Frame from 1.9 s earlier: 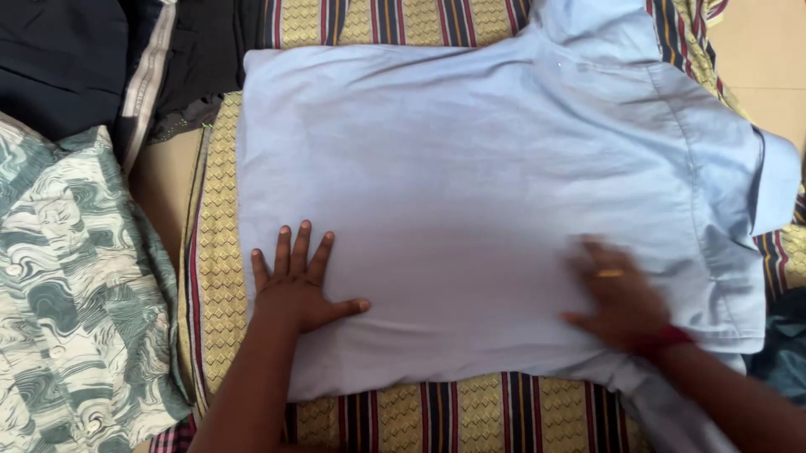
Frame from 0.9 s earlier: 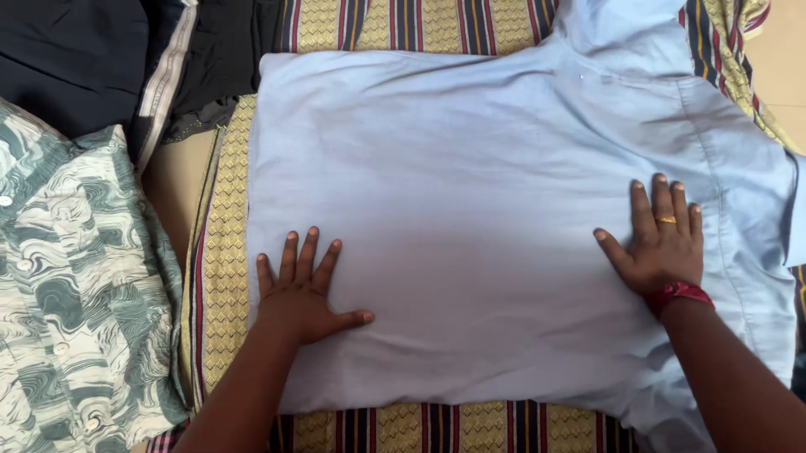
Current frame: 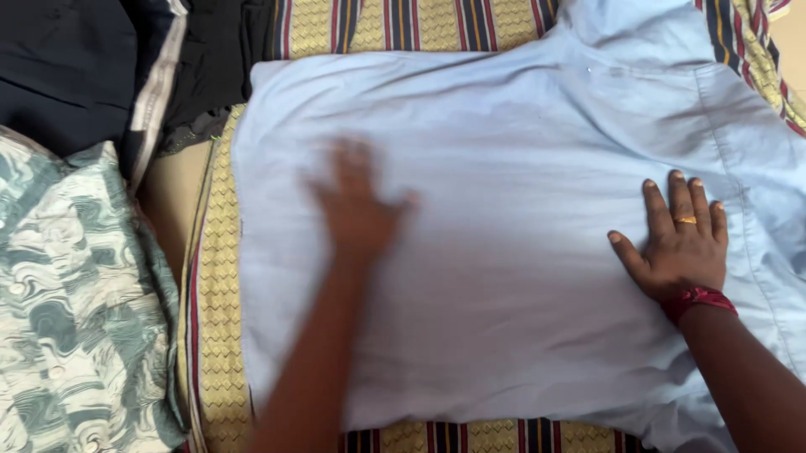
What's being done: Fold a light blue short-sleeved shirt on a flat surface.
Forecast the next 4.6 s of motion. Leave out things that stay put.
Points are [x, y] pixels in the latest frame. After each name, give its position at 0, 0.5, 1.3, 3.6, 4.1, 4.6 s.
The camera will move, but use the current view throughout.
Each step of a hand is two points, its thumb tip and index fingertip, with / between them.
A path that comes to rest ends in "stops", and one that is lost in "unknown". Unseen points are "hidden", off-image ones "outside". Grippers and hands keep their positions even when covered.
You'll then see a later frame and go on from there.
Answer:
light blue short-sleeved shirt: [529, 233] [530, 230] [542, 243] [565, 220] [548, 205] [542, 214]
left hand: [426, 205]/[379, 151] [358, 263]/[318, 211] [320, 433]/[343, 373] [292, 231]/[297, 205] [292, 204]/[290, 174] [285, 316]/[239, 264]
right hand: [612, 236]/[651, 182] [617, 237]/[655, 184] [801, 445]/[775, 407] unknown

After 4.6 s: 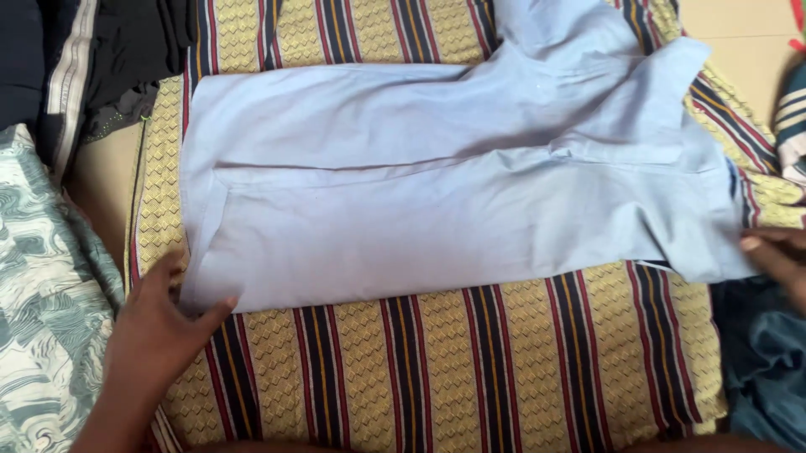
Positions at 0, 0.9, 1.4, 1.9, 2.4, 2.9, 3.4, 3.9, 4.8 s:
light blue short-sleeved shirt: [472, 182] [465, 192] [468, 196] [467, 198] [467, 190] [452, 201] [453, 198] [444, 196] [465, 187]
left hand: [232, 301]/[176, 254] [211, 307]/[197, 296] [214, 310]/[195, 292] [217, 307]/[200, 290] [421, 222]/[431, 184] [513, 151]/[514, 147] [558, 154]/[524, 141] [519, 169]/[521, 133] [331, 237]/[310, 186]
right hand: [735, 249]/[736, 245] [730, 243]/[730, 218] [657, 156]/[649, 143] [584, 236]/[589, 215] [631, 194]/[681, 180] [651, 210]/[672, 214] [661, 186]/[658, 187] [653, 175]/[691, 168] [501, 232]/[504, 175]

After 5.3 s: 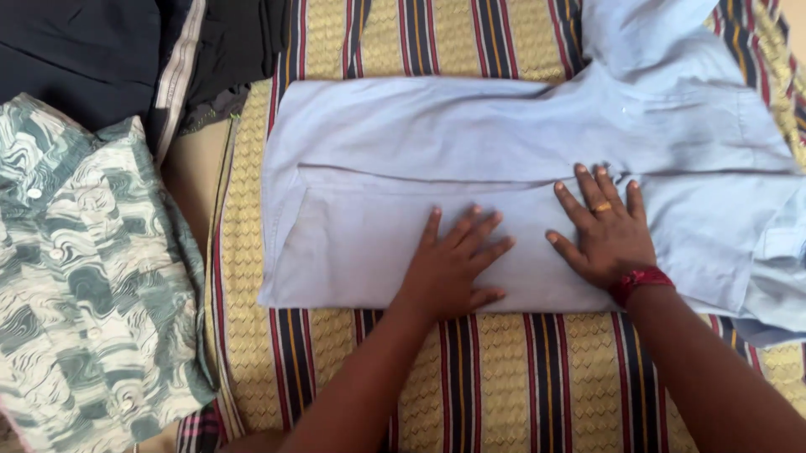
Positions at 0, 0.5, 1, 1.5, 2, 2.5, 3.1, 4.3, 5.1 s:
left hand: [491, 289]/[495, 231] [400, 249]/[373, 189] [402, 247]/[372, 188] [401, 277]/[381, 203] [365, 298]/[356, 203] [368, 300]/[355, 202] [352, 312]/[350, 199] [346, 302]/[350, 199] [348, 305]/[346, 200]
right hand: [550, 240]/[559, 188] [486, 271]/[491, 212] [496, 259]/[516, 201] [498, 261]/[516, 202] [375, 300]/[386, 236] [476, 251]/[513, 195] [520, 241]/[554, 187] [331, 294]/[346, 230] [346, 295]/[363, 232]

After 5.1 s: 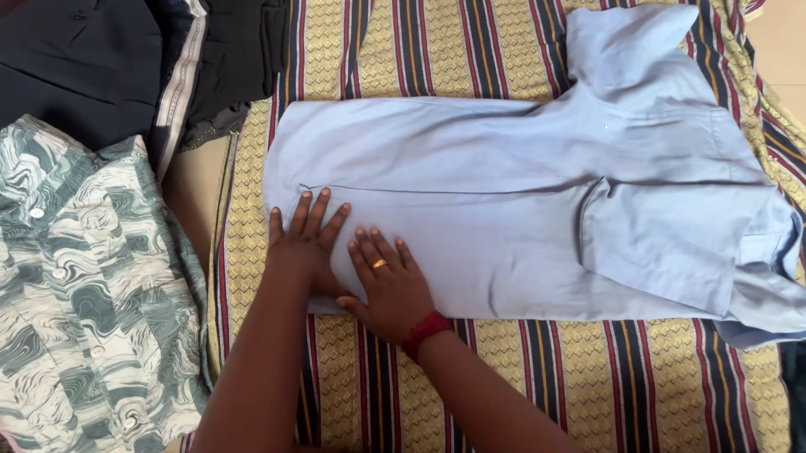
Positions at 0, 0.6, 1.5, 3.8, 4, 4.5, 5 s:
light blue short-sleeved shirt: [535, 201] [535, 201] [531, 206] [559, 211] [526, 227] [521, 238] [531, 242]
left hand: [350, 312]/[344, 206] [399, 287]/[368, 192] [382, 233]/[335, 180] [362, 172]/[371, 156] [356, 228]/[364, 215] [343, 238]/[343, 226] [335, 232]/[337, 218]
right hand: [347, 302]/[363, 239] [511, 259]/[542, 203] [519, 255]/[543, 206] outside [749, 236]/[759, 216] [695, 243]/[699, 194] [754, 235]/[759, 214]

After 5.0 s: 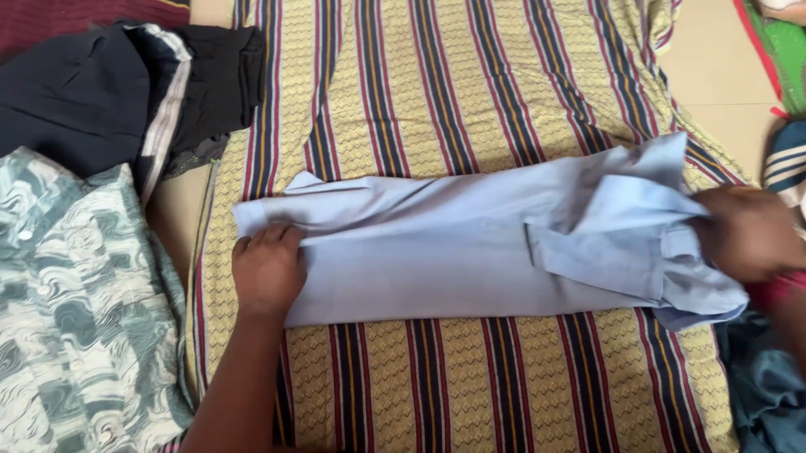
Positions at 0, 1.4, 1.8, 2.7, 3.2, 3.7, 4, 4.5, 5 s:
light blue short-sleeved shirt: [485, 244] [503, 242] [507, 245] [500, 243] [508, 247] [511, 245] [506, 238] [502, 242] [499, 241]
left hand: [294, 249]/[295, 235] [282, 218]/[266, 201] [306, 285]/[300, 252] [279, 236]/[281, 219] [320, 301]/[320, 286] [355, 273]/[335, 246] [360, 264]/[341, 232] [251, 213]/[238, 190] [272, 219]/[305, 191]
right hand: [690, 223]/[691, 203] [683, 317]/[672, 300] [671, 308]/[664, 300] [671, 310]/[656, 299] [672, 311]/[654, 301] [668, 307]/[654, 299] stops

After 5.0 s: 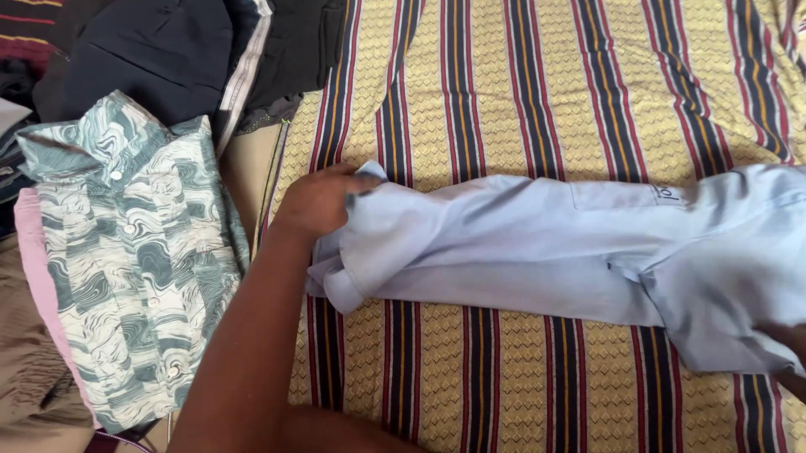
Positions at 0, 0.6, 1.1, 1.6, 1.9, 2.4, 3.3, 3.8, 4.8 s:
light blue short-sleeved shirt: [573, 252] [567, 252] [565, 253] [562, 253] [564, 252] [562, 246] [550, 253] [544, 245] [563, 250]
left hand: [341, 201]/[375, 176] [338, 189]/[332, 189] [337, 217]/[337, 206] [323, 200]/[300, 194] [388, 250]/[380, 221] [358, 181]/[341, 159] [409, 219]/[373, 168] [455, 234]/[425, 178] [410, 306]/[407, 226]

